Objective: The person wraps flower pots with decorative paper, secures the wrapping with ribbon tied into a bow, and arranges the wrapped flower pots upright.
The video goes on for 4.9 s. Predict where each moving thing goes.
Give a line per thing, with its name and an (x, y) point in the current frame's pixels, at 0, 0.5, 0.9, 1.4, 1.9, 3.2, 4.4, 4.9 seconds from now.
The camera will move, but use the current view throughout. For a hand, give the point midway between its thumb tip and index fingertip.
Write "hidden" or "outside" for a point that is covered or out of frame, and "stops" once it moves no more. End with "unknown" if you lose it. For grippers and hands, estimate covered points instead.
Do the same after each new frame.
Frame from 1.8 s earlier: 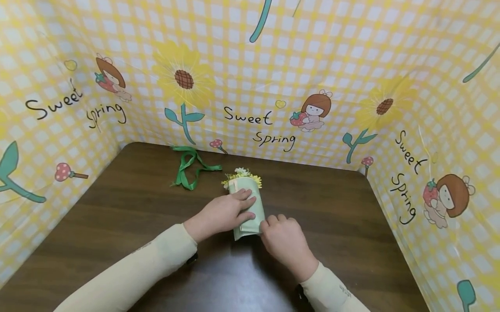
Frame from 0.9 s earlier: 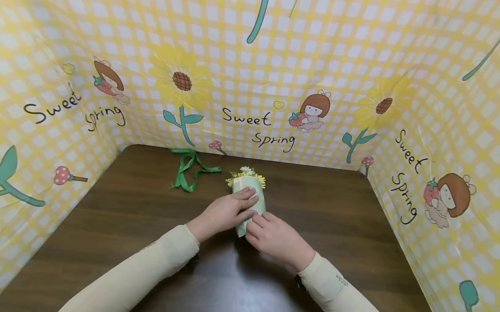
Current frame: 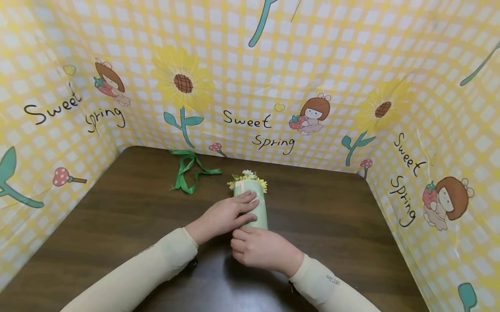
flower pot wrapped in pale green paper: (252, 206) (249, 209) (249, 211) (248, 211) (247, 210) (250, 211) (249, 219) (250, 221)
green satin ribbon: (190, 170) (190, 170) (190, 170) (190, 170) (190, 170) (189, 171) (185, 174) (200, 173)
left hand: (249, 208) (243, 206) (240, 211) (236, 211) (233, 212) (169, 191) (139, 181) unknown
right hand: (230, 244) (248, 208) (246, 210) (240, 214) (237, 215) (240, 213) (239, 222) (239, 225)

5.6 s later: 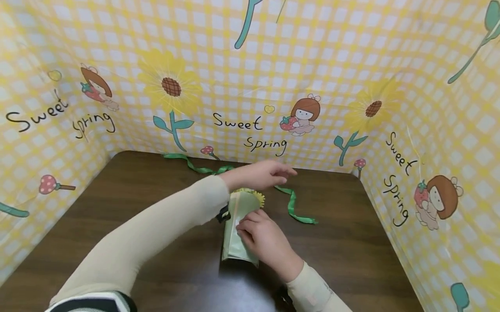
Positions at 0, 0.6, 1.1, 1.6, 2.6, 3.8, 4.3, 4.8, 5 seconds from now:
green satin ribbon: (226, 169) (226, 169) (226, 169) (248, 172) (231, 183) (229, 183) (228, 186) stops
left hand: (281, 178) (226, 226) (225, 226) (184, 171) (184, 187) (231, 228) stops
right hand: (230, 229) (230, 230) (229, 229) (229, 229) (229, 229) (299, 225) unknown

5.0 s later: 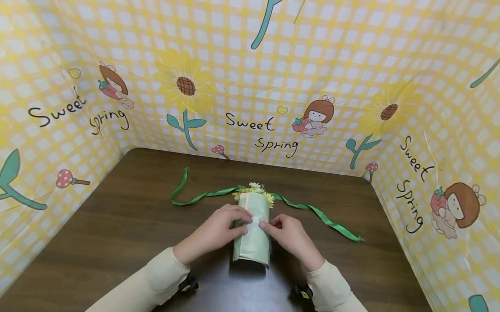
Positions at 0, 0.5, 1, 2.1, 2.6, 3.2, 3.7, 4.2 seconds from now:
flower pot wrapped in pale green paper: (253, 224) (252, 225) (257, 186) (253, 186) (254, 186) (252, 202) (253, 221) (252, 221)
green satin ribbon: (238, 189) (238, 189) (238, 189) (238, 189) (318, 213) (311, 212) (311, 220) (307, 221)
left hand: (241, 225) (234, 228) (240, 189) (238, 184) (239, 182) (236, 199) (236, 221) (236, 221)
right hand: (256, 225) (255, 228) (259, 189) (254, 184) (256, 186) (254, 201) (255, 219) (242, 226)

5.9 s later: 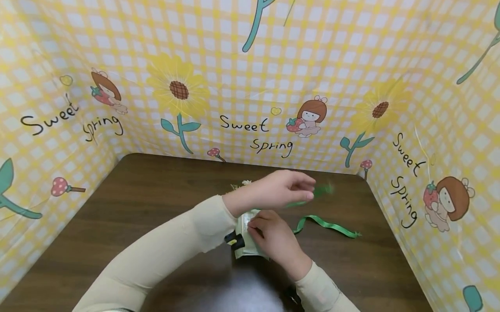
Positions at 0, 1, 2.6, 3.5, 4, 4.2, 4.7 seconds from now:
green satin ribbon: (300, 224) (256, 211) (266, 224) (260, 219) (256, 213) (255, 211) (252, 212)
left hand: (302, 189) (242, 228) (240, 228) (242, 231) (241, 231) (238, 225) (236, 215)
right hand: (241, 227) (254, 218) (323, 224) unknown

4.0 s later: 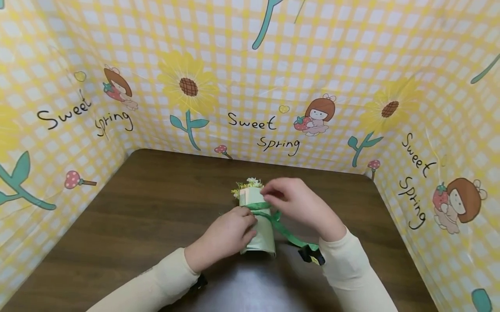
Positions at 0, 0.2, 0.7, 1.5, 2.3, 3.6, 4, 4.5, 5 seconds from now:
left hand: (248, 227) (245, 221) (243, 211) (213, 205) (249, 210) (247, 212) (246, 210) stops
right hand: (252, 198) (259, 213) (253, 220) (254, 220) (254, 220) (264, 199) (258, 199) (251, 208) (250, 212)

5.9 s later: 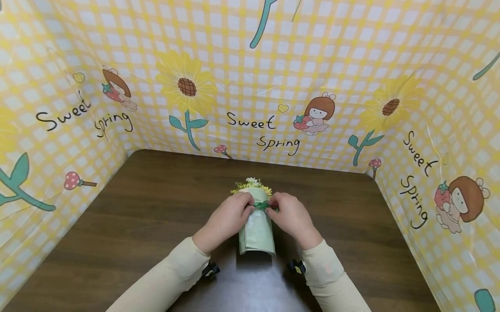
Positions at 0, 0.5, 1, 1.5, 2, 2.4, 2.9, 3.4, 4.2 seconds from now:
left hand: (245, 207) (245, 207) (245, 206) (244, 205) (242, 205) (240, 205) (238, 207) (235, 207) (233, 206)
right hand: (259, 208) (259, 204) (255, 199) (257, 195) (259, 194) (258, 196) (260, 199) (263, 202) (268, 207)

